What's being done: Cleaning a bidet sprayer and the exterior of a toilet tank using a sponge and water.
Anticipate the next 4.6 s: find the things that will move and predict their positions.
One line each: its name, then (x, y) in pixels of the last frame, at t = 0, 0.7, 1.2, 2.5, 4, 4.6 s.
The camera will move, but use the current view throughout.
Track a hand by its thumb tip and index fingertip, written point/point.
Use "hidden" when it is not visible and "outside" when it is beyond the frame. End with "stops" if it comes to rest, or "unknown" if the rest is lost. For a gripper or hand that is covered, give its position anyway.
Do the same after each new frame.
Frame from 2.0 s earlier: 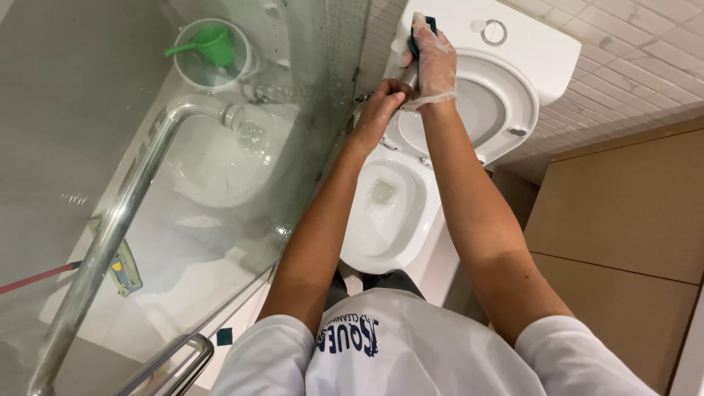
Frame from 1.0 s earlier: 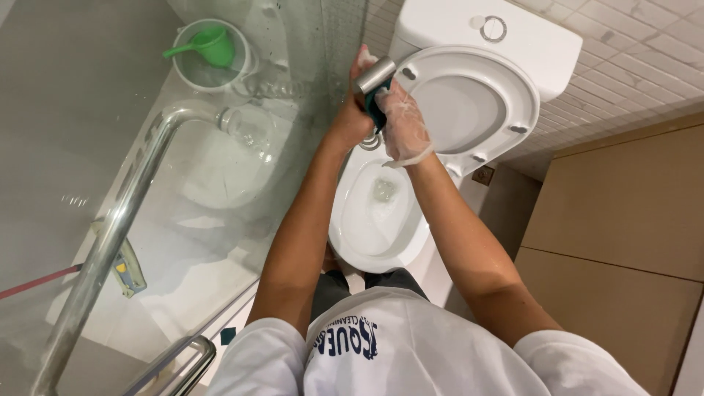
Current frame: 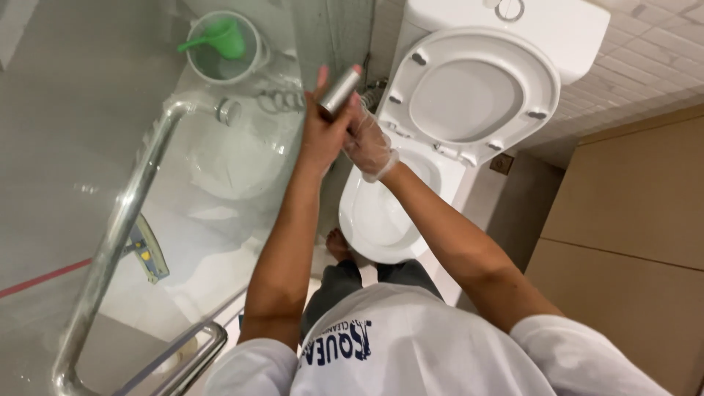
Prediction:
dark green sponge: (400, 90) (368, 118) (382, 159) (362, 162) (374, 146) hidden
steel bidet sprayer with coiled hose: (340, 95) (326, 82) (333, 80) (339, 85) (338, 94) (334, 89)
left hand: (354, 98)/(334, 67) (350, 77)/(350, 82) (357, 97)/(353, 106) (376, 90)/(366, 96) (373, 89)/(364, 103) (358, 75)/(352, 91)
right hand: (333, 127)/(336, 88) (349, 122)/(360, 106) (360, 148)/(359, 130) (350, 140)/(350, 129) (354, 149)/(351, 132) (373, 86)/(367, 81)

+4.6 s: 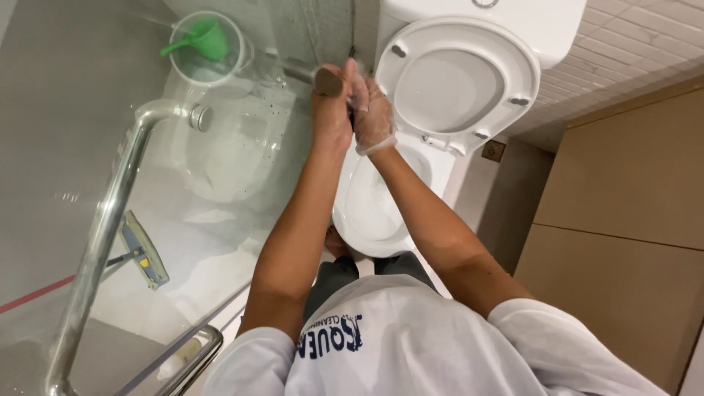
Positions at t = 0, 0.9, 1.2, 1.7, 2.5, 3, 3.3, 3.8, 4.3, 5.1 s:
dark green sponge: hidden hidden hidden (377, 131) (380, 116) (382, 105) (387, 106) (388, 78) (370, 62) (314, 236)
steel bidet sprayer with coiled hose: (322, 80) (337, 69) (329, 74) (332, 69) (380, 69) (381, 120) (385, 121) (385, 100) (383, 92) (327, 283)
left hand: (347, 65)/(342, 82) (368, 61)/(365, 74) (357, 62)/(350, 80) (360, 58)/(350, 74) (405, 97)/(390, 70) (384, 145)/(384, 125) (383, 134)/(383, 121) (387, 115)/(383, 100) (390, 112)/(386, 97) (284, 250)/(287, 239)
right hand: (363, 76)/(357, 71) (375, 68)/(367, 84) (374, 80)/(370, 83) (373, 104)/(358, 89) (405, 59)/(382, 66) (363, 57)/(371, 88) (369, 72)/(376, 84) (381, 38)/(364, 47) (353, 51)/(345, 54) (302, 222)/(302, 216)

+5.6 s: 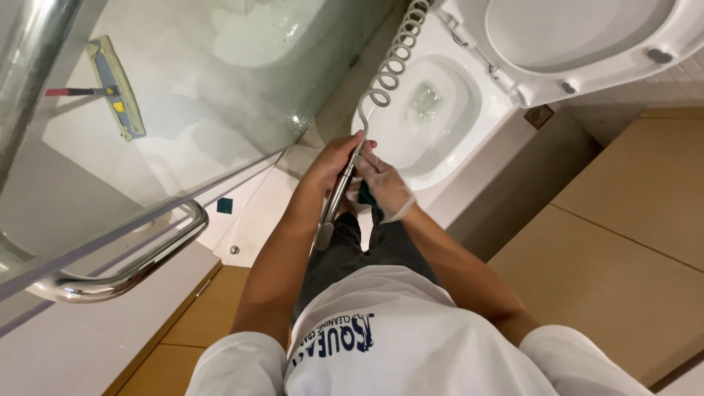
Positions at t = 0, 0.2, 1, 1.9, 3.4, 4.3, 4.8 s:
dark green sponge: (367, 195) (401, 179) (377, 122) (350, 107) (396, 145) (376, 168) (378, 125)
steel bidet sprayer with coiled hose: (333, 209) (351, 211) (289, 236) (273, 277) (364, 182) (307, 219) (313, 207)
left hand: (360, 131)/(370, 145) (370, 137)/(382, 145) (372, 161)/(366, 172) (361, 203)/(349, 217) (396, 151)/(395, 166) (382, 199)/(377, 212) (372, 179)/(372, 195)
right hand: (358, 159)/(360, 149) (399, 146)/(390, 152) (389, 96)/(377, 108) (337, 93)/(342, 110) (407, 119)/(386, 134) (381, 181)/(366, 169) (379, 122)/(363, 96)

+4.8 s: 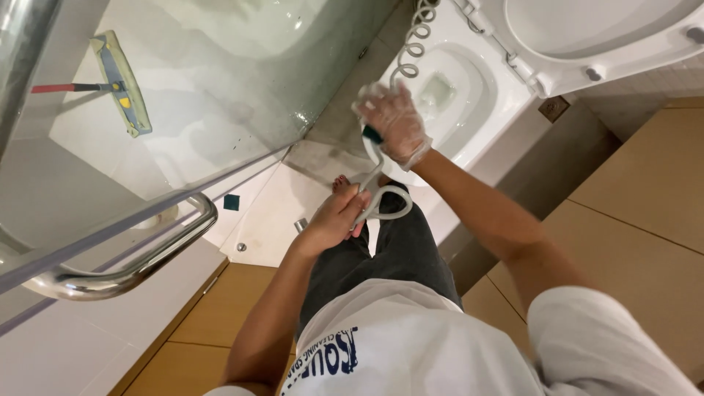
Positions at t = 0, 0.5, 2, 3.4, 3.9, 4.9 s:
dark green sponge: (372, 133) (397, 153) (408, 129) (512, 106) outside outside
steel bidet sprayer with coiled hose: (303, 227) (312, 224) (304, 221) (558, 57) outside outside
left hand: (363, 196)/(364, 211) (380, 199)/(378, 211) (378, 194)/(380, 202) (464, 25)/(479, 55) outside outside
right hand: (374, 129)/(355, 103) (412, 136)/(383, 138) (412, 106)/(404, 119) (569, 45)/(585, 13) outside outside

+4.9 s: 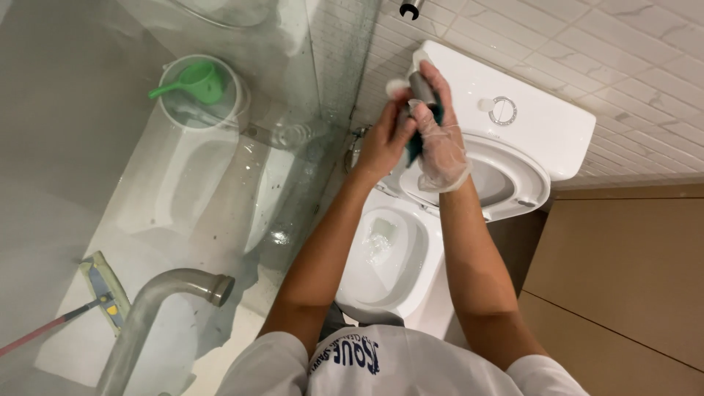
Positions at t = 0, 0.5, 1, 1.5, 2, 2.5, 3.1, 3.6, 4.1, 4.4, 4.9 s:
dark green sponge: (422, 130) (429, 119) (403, 111) (392, 130) (406, 108) (408, 16) (411, 42) (389, 57) (403, 48) (387, 47) (389, 47)
steel bidet sprayer with coiled hose: (418, 92) (387, 58) (367, 23) (366, 12) (393, 42) (383, 85) (388, 77) (395, 78) (406, 76) (413, 77) (406, 73)
left hand: (407, 120)/(408, 102) (384, 79)/(389, 90) (360, 49)/(374, 55) (361, 34)/(374, 47) (385, 65)/(385, 69) (379, 103)/(383, 107) (383, 99)/(389, 108) (390, 96)/(393, 104) (397, 88)/(400, 101) (406, 89)/(408, 93) (396, 87)/(397, 100)
right hand: (427, 105)/(430, 70) (464, 87)/(436, 91) (425, 79)/(408, 76) (409, 101)/(396, 97) (424, 91)/(410, 87) (393, 8)/(413, 25) (433, 22)/(413, 12) (384, 76)/(390, 60) (418, 46)/(409, 50) (404, 42)/(396, 44) (402, 46)/(396, 52)

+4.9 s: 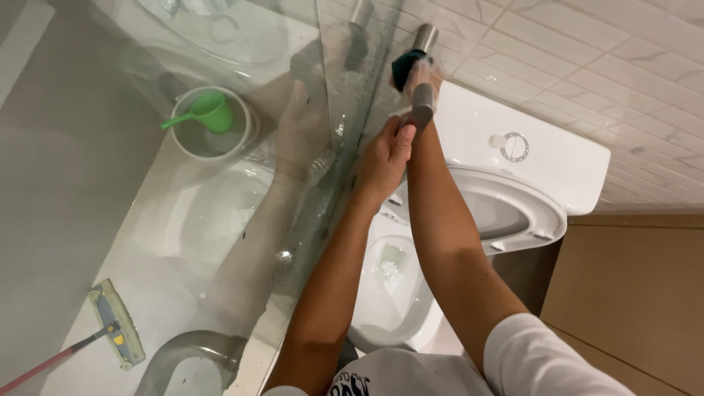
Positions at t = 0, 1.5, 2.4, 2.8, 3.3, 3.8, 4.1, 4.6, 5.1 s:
dark green sponge: (405, 66) (423, 35) (432, 44) (436, 48) (439, 66) (430, 88) (430, 88) (438, 76) (490, 187)
steel bidet sprayer with coiled hose: (421, 107) (424, 110) (415, 107) (411, 105) (412, 107) (416, 112) (417, 112) (419, 113) (422, 156)
left hand: (410, 125)/(412, 134) (414, 123)/(413, 136) (405, 122)/(408, 137) (406, 122)/(409, 140) (405, 123)/(412, 137) (407, 126)/(414, 140) (406, 122)/(414, 136) (410, 128)/(414, 142) (416, 163)/(418, 175)
right hand: (418, 65)/(412, 71) (421, 47)/(421, 21) (433, 28)/(433, 26) (434, 50)/(435, 40) (457, 55)/(438, 42) (442, 66)/(427, 48) (422, 67)/(427, 53) (452, 72)/(435, 61) (484, 191)/(482, 172)

